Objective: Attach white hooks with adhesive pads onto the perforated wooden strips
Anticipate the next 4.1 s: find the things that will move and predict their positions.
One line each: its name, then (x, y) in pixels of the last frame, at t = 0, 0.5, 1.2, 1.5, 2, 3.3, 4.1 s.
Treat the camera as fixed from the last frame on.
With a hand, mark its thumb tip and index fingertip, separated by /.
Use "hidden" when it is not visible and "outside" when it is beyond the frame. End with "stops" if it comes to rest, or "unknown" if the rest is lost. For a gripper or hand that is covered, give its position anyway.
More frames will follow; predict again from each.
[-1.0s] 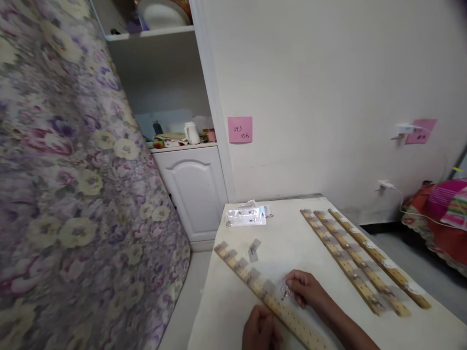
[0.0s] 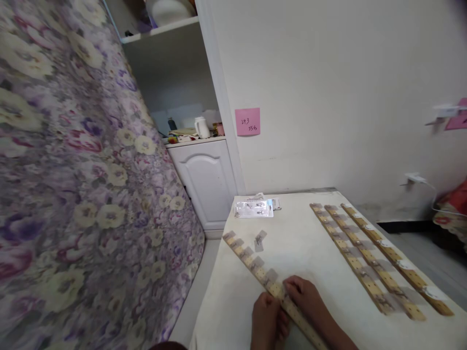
clear adhesive hook: (281, 295) (281, 296) (285, 294) (290, 297) (287, 304) (284, 296) (283, 294)
left hand: (279, 300)/(277, 305) (279, 300)/(278, 306) (279, 300)/(279, 307) (278, 298)/(280, 313) (286, 307)/(285, 319) (279, 302)/(279, 311) (275, 297)/(278, 305)
right hand: (288, 285)/(283, 288) (294, 304)/(283, 292) (294, 285)/(288, 284) (296, 292)/(291, 288) (297, 304)/(294, 299) (292, 291)/(290, 294) (293, 290)/(290, 291)

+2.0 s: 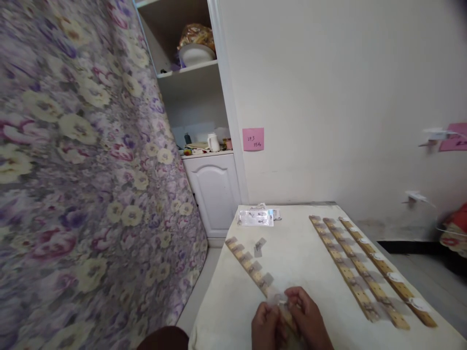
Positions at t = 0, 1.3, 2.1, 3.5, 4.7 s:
left hand: (278, 302)/(277, 315) (273, 301)/(272, 309) (270, 298)/(272, 305) stops

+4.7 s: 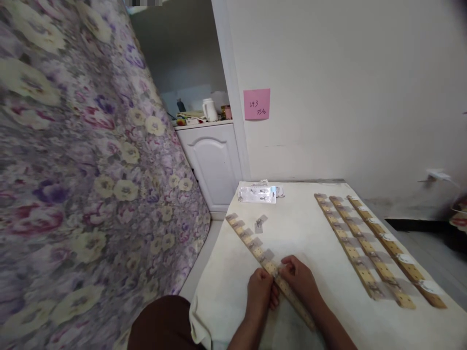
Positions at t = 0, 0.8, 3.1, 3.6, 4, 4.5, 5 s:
clear adhesive hook: (262, 220) (262, 220) hidden (298, 247) (310, 276) (302, 285) (302, 295)
clear adhesive hook: (258, 227) (258, 227) (260, 226) (289, 250) (295, 251) stops
right hand: (283, 269)/(283, 264) (281, 272)/(283, 265) (266, 219)/(262, 221) (307, 247)/(300, 246) (308, 262)/(309, 265) (309, 283)/(308, 287) (302, 303)/(296, 306)

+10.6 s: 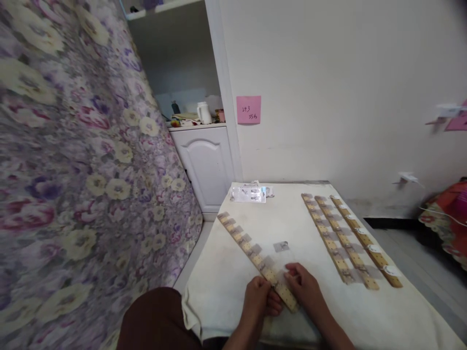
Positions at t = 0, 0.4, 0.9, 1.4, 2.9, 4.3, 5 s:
clear adhesive hook: (281, 246) (281, 246) (281, 246) (281, 246) (282, 242) (296, 273) (297, 295)
left hand: (270, 277)/(269, 284) (270, 277)/(269, 284) (273, 275)/(269, 283) (271, 278)/(268, 283) (266, 276)/(264, 282) (293, 280)/(291, 283) (294, 305)/(291, 311)
right hand: (288, 273)/(286, 268) (285, 273)/(284, 267) (281, 277)/(283, 267) (282, 275)/(283, 265) (290, 243)/(289, 245) (305, 269)/(302, 268) (298, 287)/(306, 296)

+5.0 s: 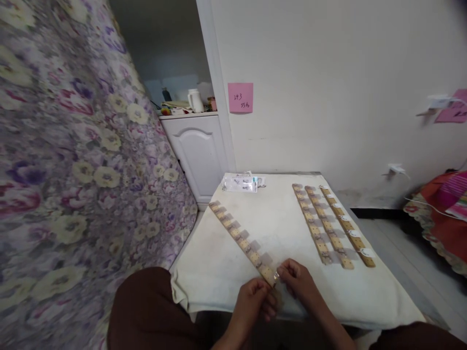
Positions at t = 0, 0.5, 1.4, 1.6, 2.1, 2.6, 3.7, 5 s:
right hand: (278, 269)/(285, 277) (277, 271)/(283, 278) (279, 271)/(281, 277) (279, 272)/(280, 276) (279, 271)/(278, 275) (279, 271)/(278, 275) (279, 271)/(278, 274) (276, 276)/(277, 269)

